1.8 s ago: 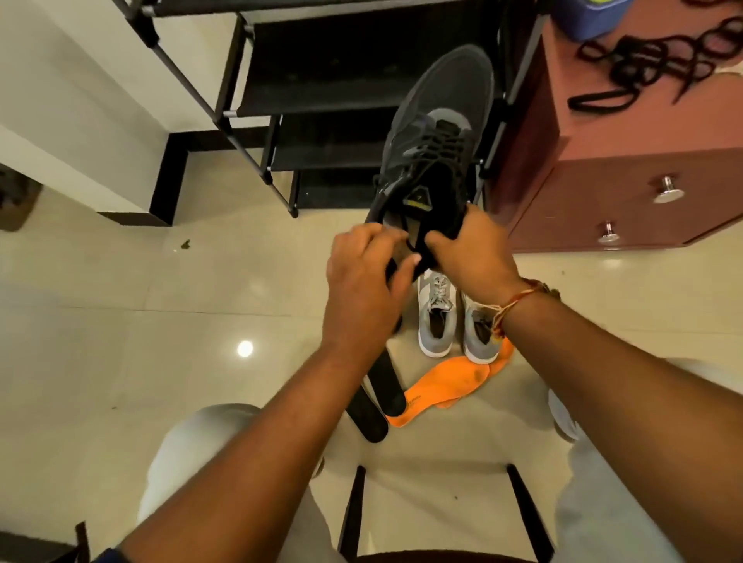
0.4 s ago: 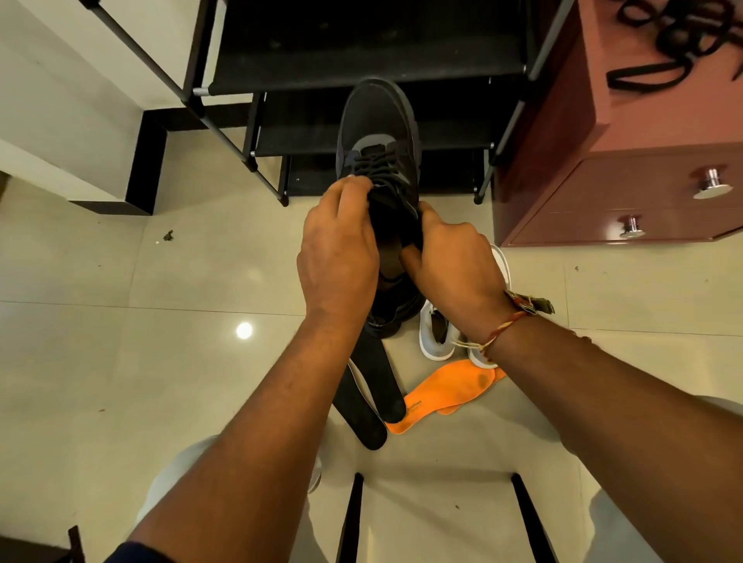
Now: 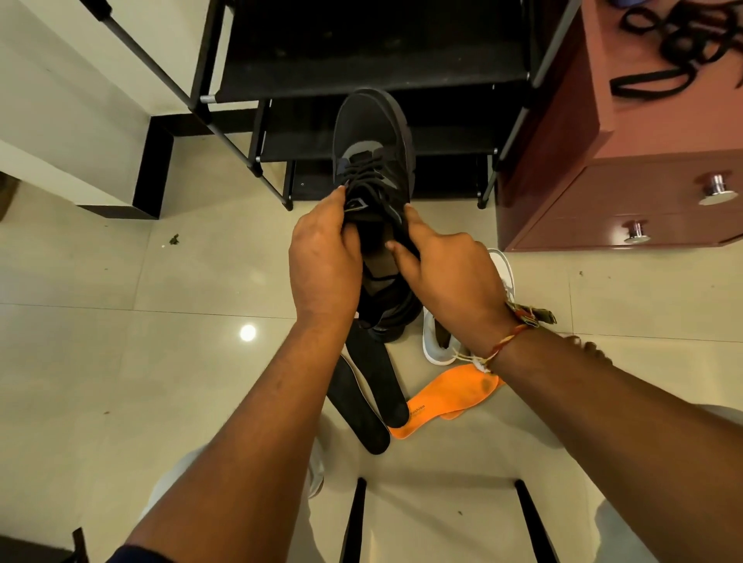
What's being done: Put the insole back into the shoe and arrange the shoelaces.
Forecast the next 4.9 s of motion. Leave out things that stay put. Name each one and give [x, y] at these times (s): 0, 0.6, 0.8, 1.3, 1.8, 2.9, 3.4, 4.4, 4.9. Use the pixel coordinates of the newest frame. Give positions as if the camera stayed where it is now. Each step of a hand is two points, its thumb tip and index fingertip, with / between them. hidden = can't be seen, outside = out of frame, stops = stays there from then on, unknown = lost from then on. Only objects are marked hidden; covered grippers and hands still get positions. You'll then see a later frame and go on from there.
black and grey running shoe: [376, 207] [400, 245] [405, 239] [435, 268] [430, 282] [400, 264] [400, 278] [395, 269] [373, 260]
left hand: [343, 217]/[338, 181] [361, 240]/[361, 204] [368, 240]/[367, 202] [393, 280]/[399, 233] [407, 279]/[422, 241] [393, 248]/[373, 207] [347, 231]/[353, 214] [406, 278]/[385, 233] [350, 252]/[352, 217]
right hand: [392, 239]/[405, 197] [484, 162]/[452, 181] [506, 141]/[476, 167] [548, 102]/[522, 134] [454, 172]/[437, 173] [424, 235]/[401, 200] [435, 243]/[399, 204] [425, 240]/[427, 227] [401, 265]/[417, 276]

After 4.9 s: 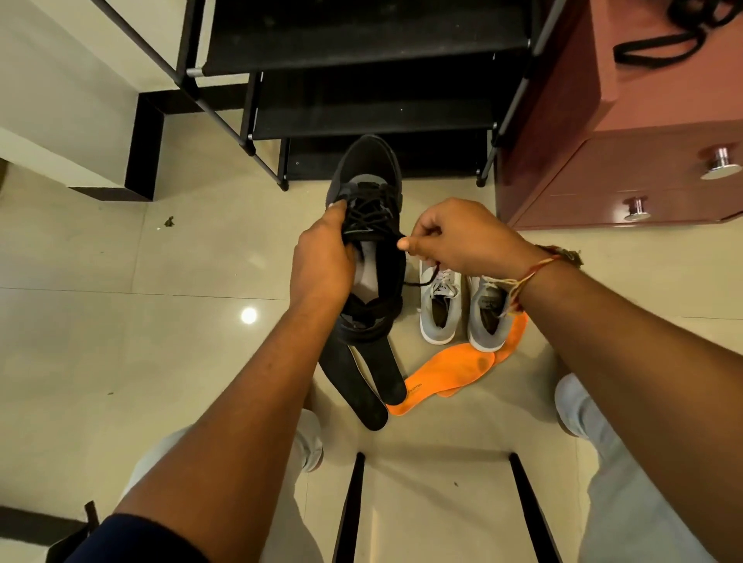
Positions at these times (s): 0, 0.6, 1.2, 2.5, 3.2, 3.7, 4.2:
black and grey running shoe: [367, 238] [377, 231] [380, 247] [383, 265] [390, 246] [391, 254] [387, 276]
left hand: [344, 231]/[346, 195] [347, 243]/[357, 196] [356, 236]/[347, 217] [342, 206]/[347, 203] [367, 243]/[377, 187] [380, 258]/[399, 217] [363, 268]/[381, 207]
right hand: [395, 243]/[412, 254] [417, 174]/[428, 195] [380, 228]/[424, 253] [414, 248]/[394, 214] [404, 228]/[396, 189] [399, 215]/[395, 220] [447, 156]/[433, 163]

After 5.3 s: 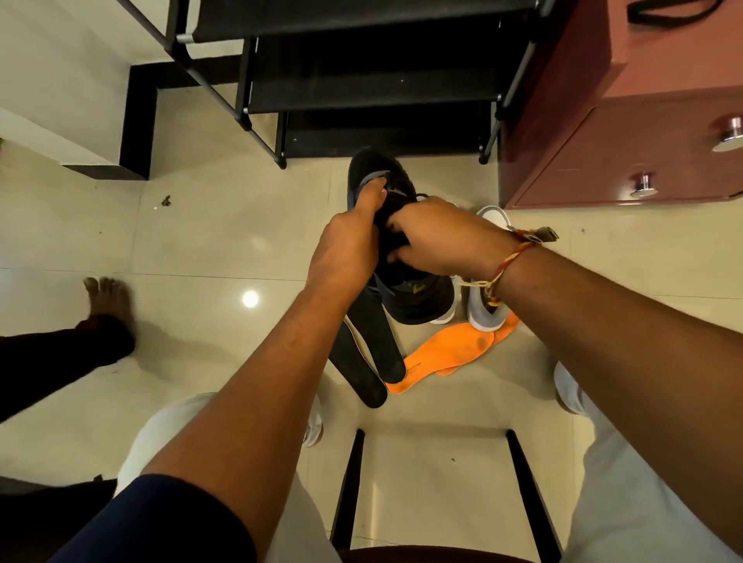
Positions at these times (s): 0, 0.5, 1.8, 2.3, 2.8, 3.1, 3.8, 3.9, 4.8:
black and grey running shoe: [392, 234] [380, 231] [288, 230] [309, 247] [282, 246] [201, 249] outside outside outside
black and grey running shoe: hidden hidden [365, 240] [369, 234] [360, 221] [331, 200] outside outside outside
left hand: [375, 226]/[380, 177] [354, 214]/[368, 176] [299, 244]/[286, 256] [312, 265]/[300, 277] [285, 286]/[290, 302] [200, 342]/[225, 336] outside outside outside
right hand: [392, 250]/[391, 242] [382, 221]/[386, 225] [392, 256]/[401, 261] [375, 276]/[381, 278] [387, 260]/[385, 258] [365, 303]/[374, 257] outside outside outside

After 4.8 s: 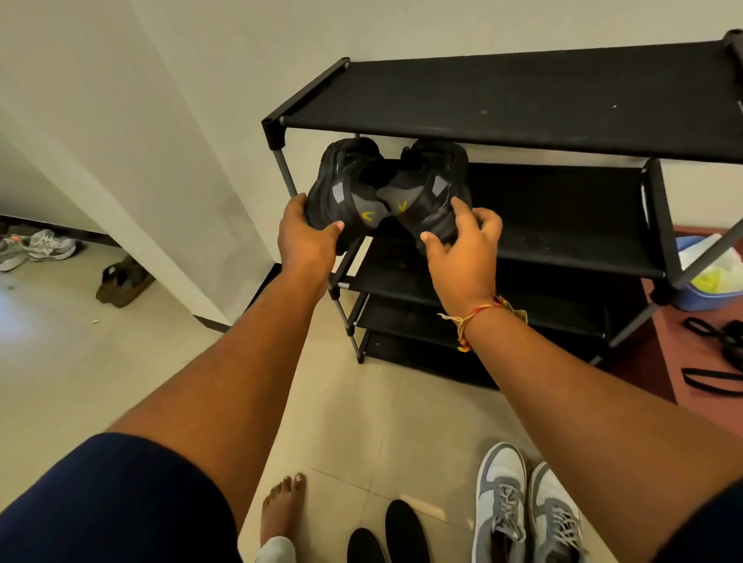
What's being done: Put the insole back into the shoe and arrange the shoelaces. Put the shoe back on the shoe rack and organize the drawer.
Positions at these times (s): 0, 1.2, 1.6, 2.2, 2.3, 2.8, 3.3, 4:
black and grey running shoe: [430, 192] [419, 207] stops
white and grey sneaker: [557, 518] [557, 518] [557, 518] [557, 518] [557, 518] [558, 533] [558, 538] [567, 557]
left hand: [339, 225]/[302, 197] [378, 271]/[341, 242] [489, 490]/[477, 469] outside outside outside outside outside
right hand: [431, 235]/[459, 200] [438, 281]/[469, 243] [513, 495]/[522, 480] outside outside outside outside outside

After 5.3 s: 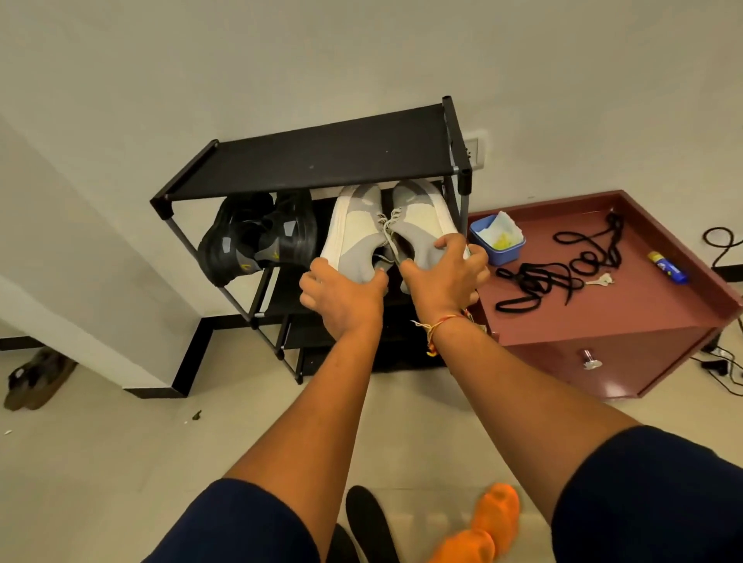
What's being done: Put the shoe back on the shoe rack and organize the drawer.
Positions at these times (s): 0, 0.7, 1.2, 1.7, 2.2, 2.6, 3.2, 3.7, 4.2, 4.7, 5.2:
white and grey sneaker: [355, 232] [361, 224] [361, 220] [359, 247] stops
white and grey sneaker: [423, 226] [415, 217] [412, 209] [427, 228] stops
black insole: [341, 546] [341, 546] [341, 546] [341, 546] [341, 546] [341, 546] [343, 531] [332, 446] [277, 364] [281, 313] [284, 300]
black insole: [370, 525] [370, 525] [370, 525] [370, 525] [370, 525] [370, 525] [364, 523] [366, 435] [342, 354] [313, 307] [315, 295]
left hand: [384, 268]/[328, 263] [376, 255]/[348, 238] [375, 266]/[344, 227] [380, 352]/[359, 337] [353, 559]/outside outside outside [345, 478]/[340, 467] [293, 407]/[289, 395] [284, 345]/[284, 342] [289, 335]/[267, 309]
right hand: [405, 263]/[435, 245] [393, 249]/[418, 218] [409, 244]/[418, 209] [384, 338]/[393, 323] [399, 526]/[411, 533] outside/[404, 558] outside/[399, 558] [386, 465]/[383, 446] [354, 387]/[357, 374] [320, 331]/[319, 320] [316, 319]/[320, 312]

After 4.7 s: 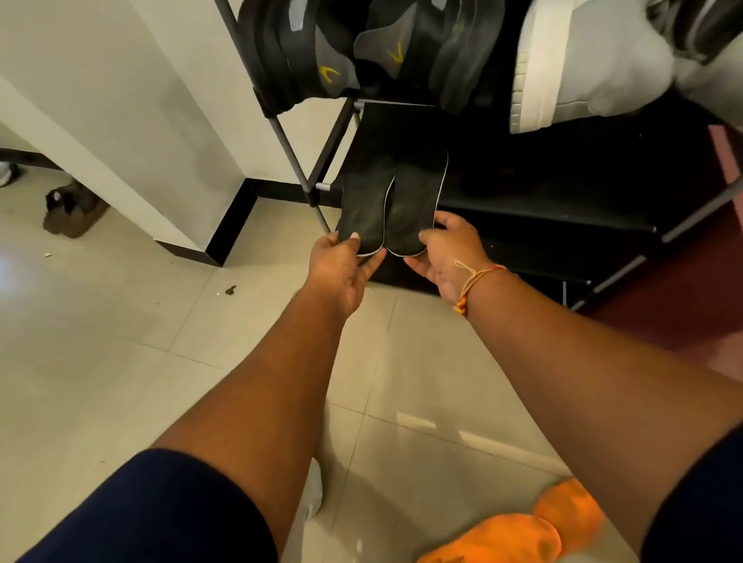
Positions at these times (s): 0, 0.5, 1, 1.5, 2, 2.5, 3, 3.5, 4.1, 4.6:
black insole: [367, 186] [367, 167] stops
black insole: [417, 188] [416, 171] stops
orange insole: [497, 542] [497, 542] [497, 542] [497, 542] [497, 542] [507, 544] [496, 518] [469, 473] [541, 327] [518, 197]
orange insole: [570, 512] [570, 512] [570, 512] [570, 512] [570, 512] [567, 511] [576, 473] [628, 471] [605, 341] [570, 203]
left hand: [359, 239]/[357, 234] [363, 224]/[338, 178] [386, 243]/[369, 221] [483, 450]/[475, 462] outside/[445, 543] outside/[441, 549] [449, 548]/[443, 543] [433, 533]/[438, 523] [521, 393]/[518, 369] [507, 229]/[499, 219]
right hand: [419, 231]/[420, 212] [410, 209]/[419, 200] [423, 233]/[430, 223] [492, 455]/[495, 457] [534, 546]/outside [526, 537]/[554, 560] [539, 500]/[537, 500] [612, 493]/[618, 479] [607, 372]/[619, 357] [568, 245]/[581, 204]

